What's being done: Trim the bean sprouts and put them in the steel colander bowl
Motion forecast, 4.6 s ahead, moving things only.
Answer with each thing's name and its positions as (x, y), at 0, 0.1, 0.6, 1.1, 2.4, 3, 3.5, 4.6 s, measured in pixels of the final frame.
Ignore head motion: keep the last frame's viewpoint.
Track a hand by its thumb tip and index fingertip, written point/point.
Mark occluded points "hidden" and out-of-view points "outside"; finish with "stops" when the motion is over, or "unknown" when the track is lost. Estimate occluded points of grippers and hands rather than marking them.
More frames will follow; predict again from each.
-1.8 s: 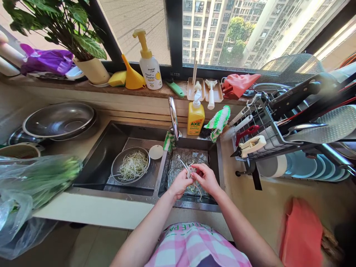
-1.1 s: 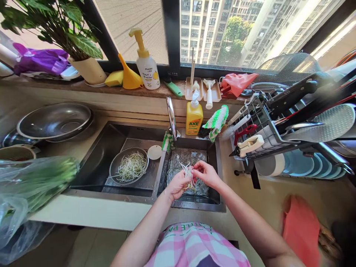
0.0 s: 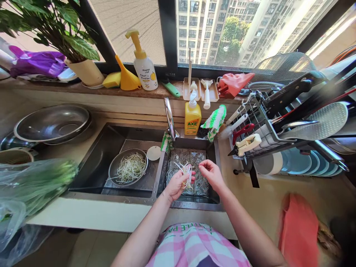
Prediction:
handful of white bean sprouts: (187, 173) (184, 171) (186, 173) (188, 174) (180, 169) (178, 167) (173, 166) (132, 160)
left hand: (191, 175)/(191, 167) (190, 173)/(189, 166) (195, 175)/(191, 166) (193, 174)/(192, 167) (177, 165)/(179, 160) (176, 165)/(176, 159) (173, 165)/(170, 158) (134, 162)/(132, 159)
right hand: (199, 168)/(199, 168) (201, 168)/(201, 167) (192, 172)/(192, 173) (198, 170)/(197, 173) (197, 174)/(197, 174) (191, 177)/(191, 176) (186, 179)/(187, 179) (198, 189)/(198, 191)

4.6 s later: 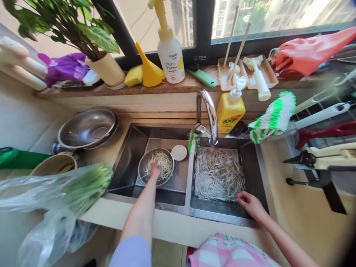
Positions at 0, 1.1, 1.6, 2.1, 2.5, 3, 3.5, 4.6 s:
handful of white bean sprouts: hidden hidden hidden (221, 181) (226, 176) (226, 182) (226, 189) (229, 185)
left hand: (161, 164)/(159, 160) (219, 189)/(221, 187) (220, 194)/(220, 188) (217, 187)/(218, 179) (225, 179)/(227, 176) (228, 182)/(228, 180) (228, 188)/(228, 186) (238, 192)/(230, 179)

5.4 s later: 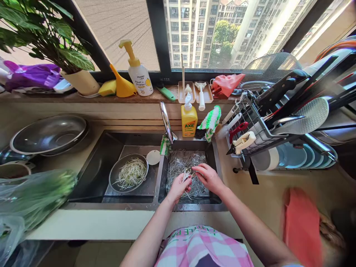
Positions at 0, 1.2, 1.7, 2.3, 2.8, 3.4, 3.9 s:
handful of white bean sprouts: (187, 177) (188, 177) (189, 179) (191, 181) (192, 181) (191, 182) (190, 185)
left hand: (193, 178)/(191, 177) (194, 178)/(192, 178) (195, 180)/(193, 181) (195, 181)/(197, 183) (195, 184)/(196, 188) (192, 178)/(196, 180) (193, 178)/(197, 183)
right hand: (198, 174)/(192, 169) (200, 173)/(196, 172) (203, 168)/(200, 169) (193, 176)/(191, 177) (197, 176)/(197, 178) (198, 171)/(195, 172) (193, 180)/(194, 180)

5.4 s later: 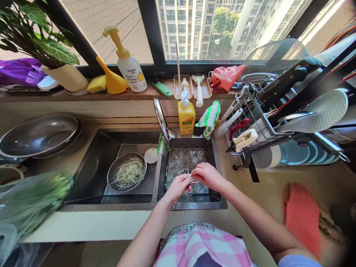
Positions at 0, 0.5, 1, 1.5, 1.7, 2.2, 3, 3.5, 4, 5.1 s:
handful of white bean sprouts: (190, 182) (190, 179) (191, 184) (190, 185) (185, 178) (186, 180) (189, 177) (188, 178) (189, 181) (178, 172)
left hand: (194, 178)/(196, 180) (191, 177)/(193, 176) (193, 180)/(194, 184) (191, 181)/(194, 186) (183, 173)/(189, 172) (185, 174)/(190, 171) (188, 178)/(192, 175) (190, 180)/(192, 175) (191, 179)/(194, 176) (178, 169)/(179, 163)
right hand: (193, 177)/(193, 177) (201, 164)/(202, 165) (195, 169)/(191, 168) (192, 169)/(189, 170) (196, 171)/(195, 167) (190, 174)/(189, 173) (195, 175)/(194, 174) (195, 175)/(194, 172) (193, 173)/(193, 172) (193, 189)/(189, 190)

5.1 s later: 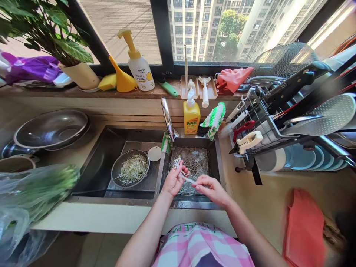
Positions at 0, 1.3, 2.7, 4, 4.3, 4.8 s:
left hand: (182, 167)/(182, 162) (184, 165)/(183, 166) (179, 164)/(181, 164) (191, 170)/(187, 167) (191, 172)/(188, 167) (180, 168)/(183, 164)
right hand: (195, 187)/(192, 188) (199, 177)/(197, 177) (200, 177)/(199, 180) (193, 178)/(194, 177) (194, 179)/(196, 175) (201, 182)/(198, 181)

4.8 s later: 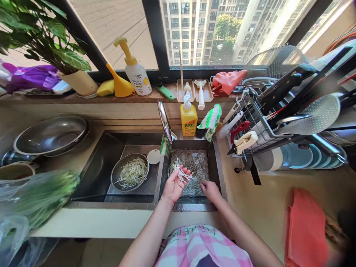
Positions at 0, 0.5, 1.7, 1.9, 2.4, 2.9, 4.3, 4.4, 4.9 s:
handful of white bean sprouts: (182, 174) (183, 172) (130, 171) hidden hidden hidden hidden hidden hidden
left hand: (179, 170)/(181, 166) (180, 170)/(187, 165) (138, 174)/(136, 173) (137, 177)/(137, 176) (165, 183)/(169, 181) (181, 181)/(180, 175) (184, 169)/(184, 166) (183, 169)/(182, 167) (179, 168)/(179, 168)
right hand: (200, 184)/(198, 182) (191, 176)/(189, 173) (178, 196)/(179, 188) (182, 188)/(183, 185) (185, 177)/(186, 178) (186, 173)/(187, 176) (192, 185)/(194, 178) (193, 184)/(193, 178) (197, 179)/(196, 176)

